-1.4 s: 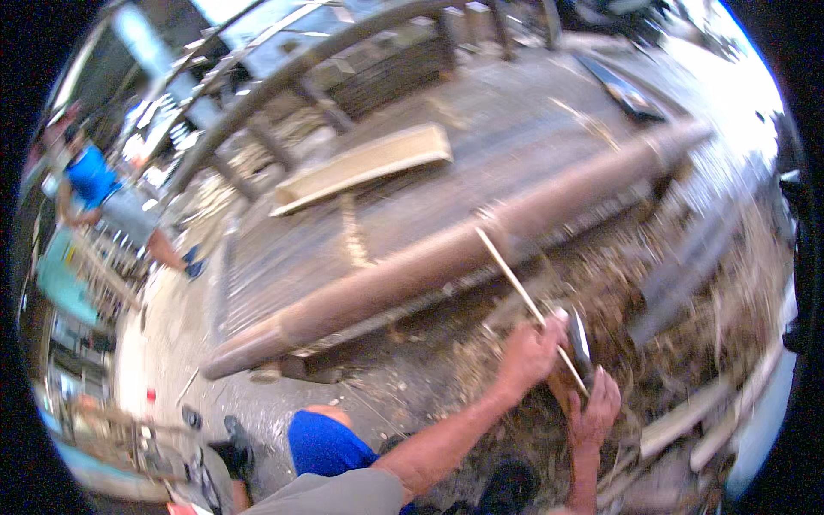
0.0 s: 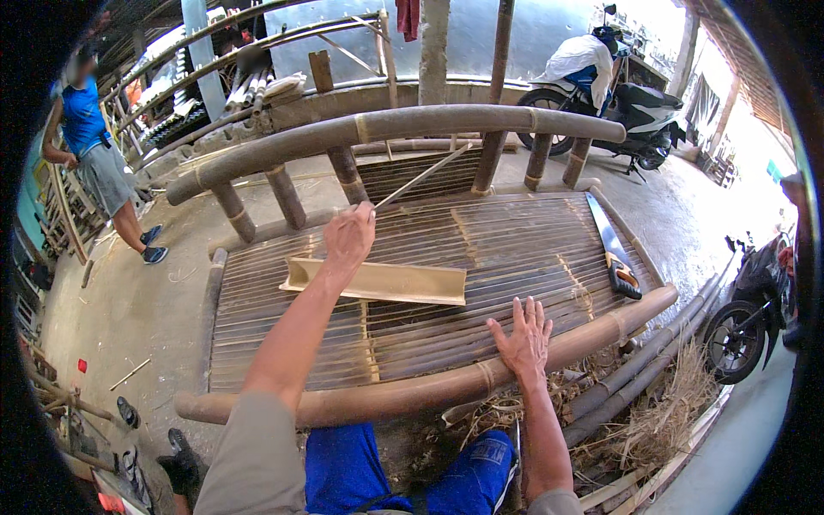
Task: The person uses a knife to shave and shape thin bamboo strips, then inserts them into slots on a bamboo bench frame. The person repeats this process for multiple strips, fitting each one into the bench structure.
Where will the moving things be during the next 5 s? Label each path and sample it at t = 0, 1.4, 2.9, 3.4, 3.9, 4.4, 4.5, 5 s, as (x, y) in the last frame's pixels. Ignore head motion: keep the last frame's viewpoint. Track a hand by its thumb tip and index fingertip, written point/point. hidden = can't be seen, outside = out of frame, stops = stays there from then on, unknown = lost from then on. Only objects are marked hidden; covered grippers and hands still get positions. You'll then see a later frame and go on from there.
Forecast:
thin bamboo strip: (422, 176) (412, 162) (417, 155) (413, 156) (412, 155) (443, 165) stops
left hand: (372, 213)/(368, 214) (371, 169)/(373, 179) (352, 160)/(373, 154) (352, 156)/(381, 150) (354, 154)/(382, 148) (432, 179)/(448, 180) (424, 182)/(438, 182) (419, 176)/(413, 172)

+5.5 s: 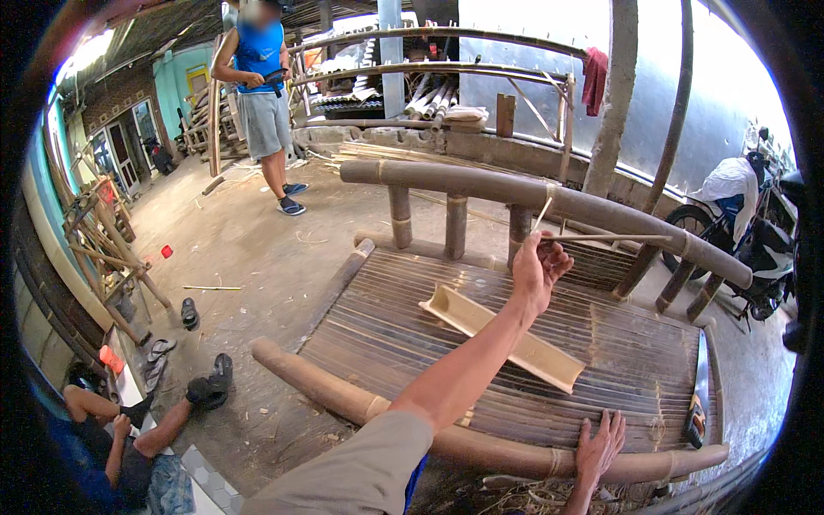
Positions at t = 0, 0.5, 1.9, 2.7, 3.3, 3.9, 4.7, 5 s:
thin bamboo strip: (596, 238) (554, 437) (512, 490) stops
left hand: (542, 236)/(555, 239) (505, 406)/(513, 408) outside outside outside outside (296, 221)/(305, 248) (284, 144)/(289, 155)
right hand: (590, 424)/(609, 413) (590, 430)/(606, 421) outside outside outside outside outside (491, 497)/(502, 489)

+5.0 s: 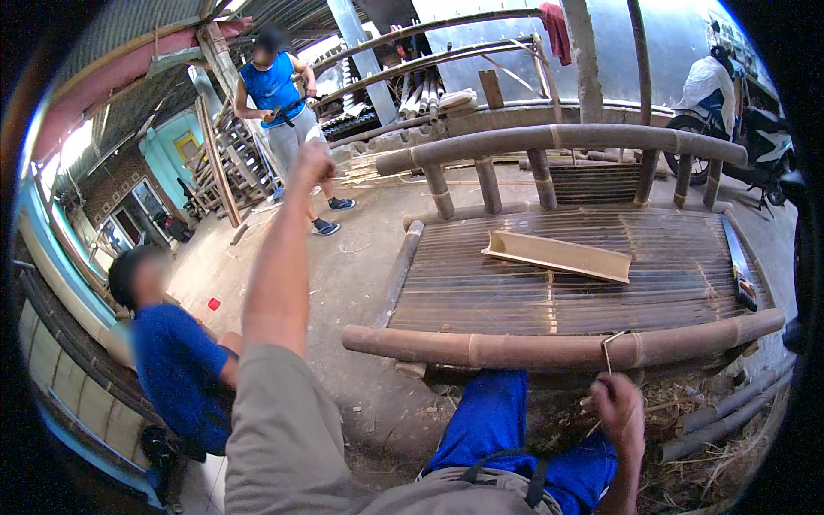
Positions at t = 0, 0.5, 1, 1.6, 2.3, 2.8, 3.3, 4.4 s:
left hand: (330, 150)/(335, 159) (488, 301)/(471, 285) unknown
right hand: (597, 389)/(603, 381) (632, 314)/(645, 310) stops

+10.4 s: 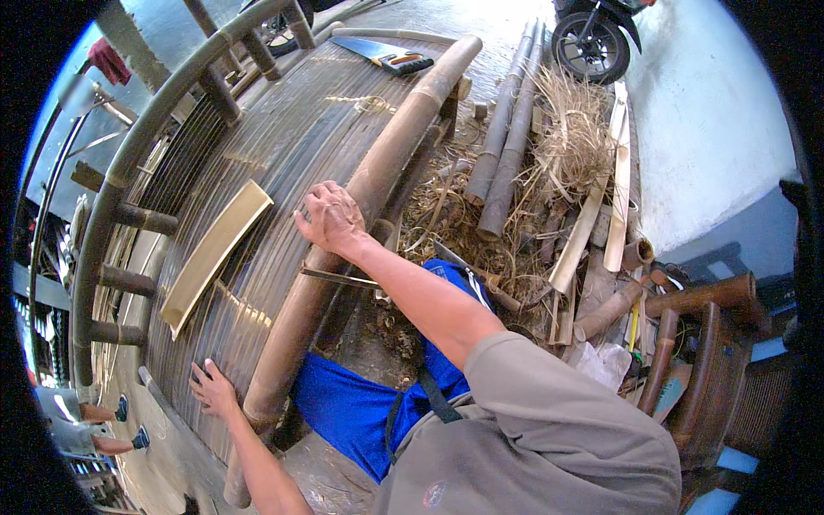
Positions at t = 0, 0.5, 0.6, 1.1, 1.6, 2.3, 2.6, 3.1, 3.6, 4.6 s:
thin bamboo strip: (350, 281) (350, 281) (350, 281) (367, 292) (540, 218) hidden hidden hidden hidden hidden
large knife with wooden handle: (471, 270) (471, 270) (471, 270) (471, 270) (471, 270) (484, 290) stops
short dark split bamboo piece: hidden (383, 271) (383, 271) (383, 271) (383, 271) (384, 257) (380, 261) (383, 267) (387, 288) (398, 285)
right hand: (298, 215)/(309, 204) (291, 226)/(299, 215) (298, 228)/(304, 220) (374, 295)/(387, 311) (531, 248)/(542, 233) (494, 320)/(495, 316) (493, 319)/(495, 323) (493, 315)/(493, 315) (492, 313)/(493, 312) (488, 319)/(491, 324)

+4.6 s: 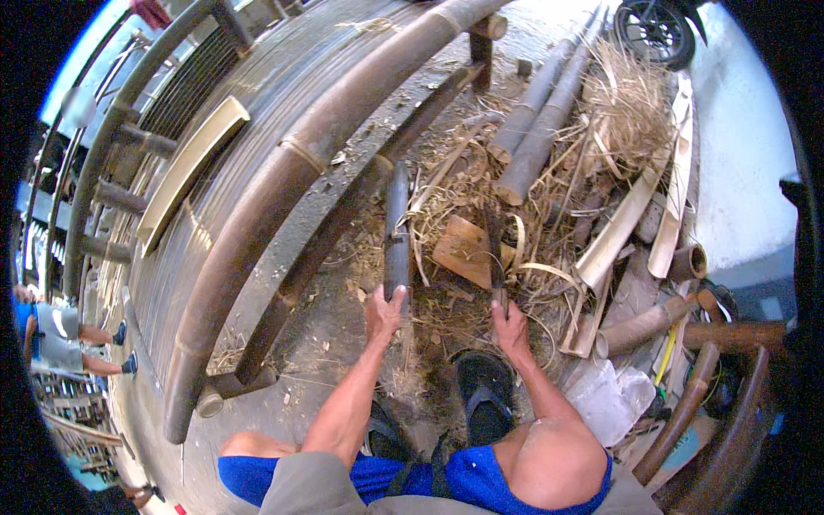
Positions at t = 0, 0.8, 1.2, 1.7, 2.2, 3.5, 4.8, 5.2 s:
large knife with wooden handle: (496, 264) (495, 264) (499, 302) (472, 356) (507, 326) (506, 261) (468, 228) (470, 227)
short dark split bamboo piece: (397, 242) (386, 204) (437, 213) (410, 237) (402, 221) (430, 195) (434, 224) (432, 220)
left hand: (403, 287)/(393, 289) (410, 218)/(391, 202) (434, 190)/(421, 171) (458, 240)/(441, 218) (398, 250)/(377, 233) (402, 138)/(407, 129) (406, 128)/(405, 140) (408, 121)/(411, 130)
right hand: (494, 303)/(498, 311) (492, 312)/(501, 317) (501, 343)/(507, 338) (465, 368)/(472, 347) (512, 366)/(518, 354) (512, 331)/(519, 304) (489, 278)/(508, 259) (489, 270)/(512, 254)

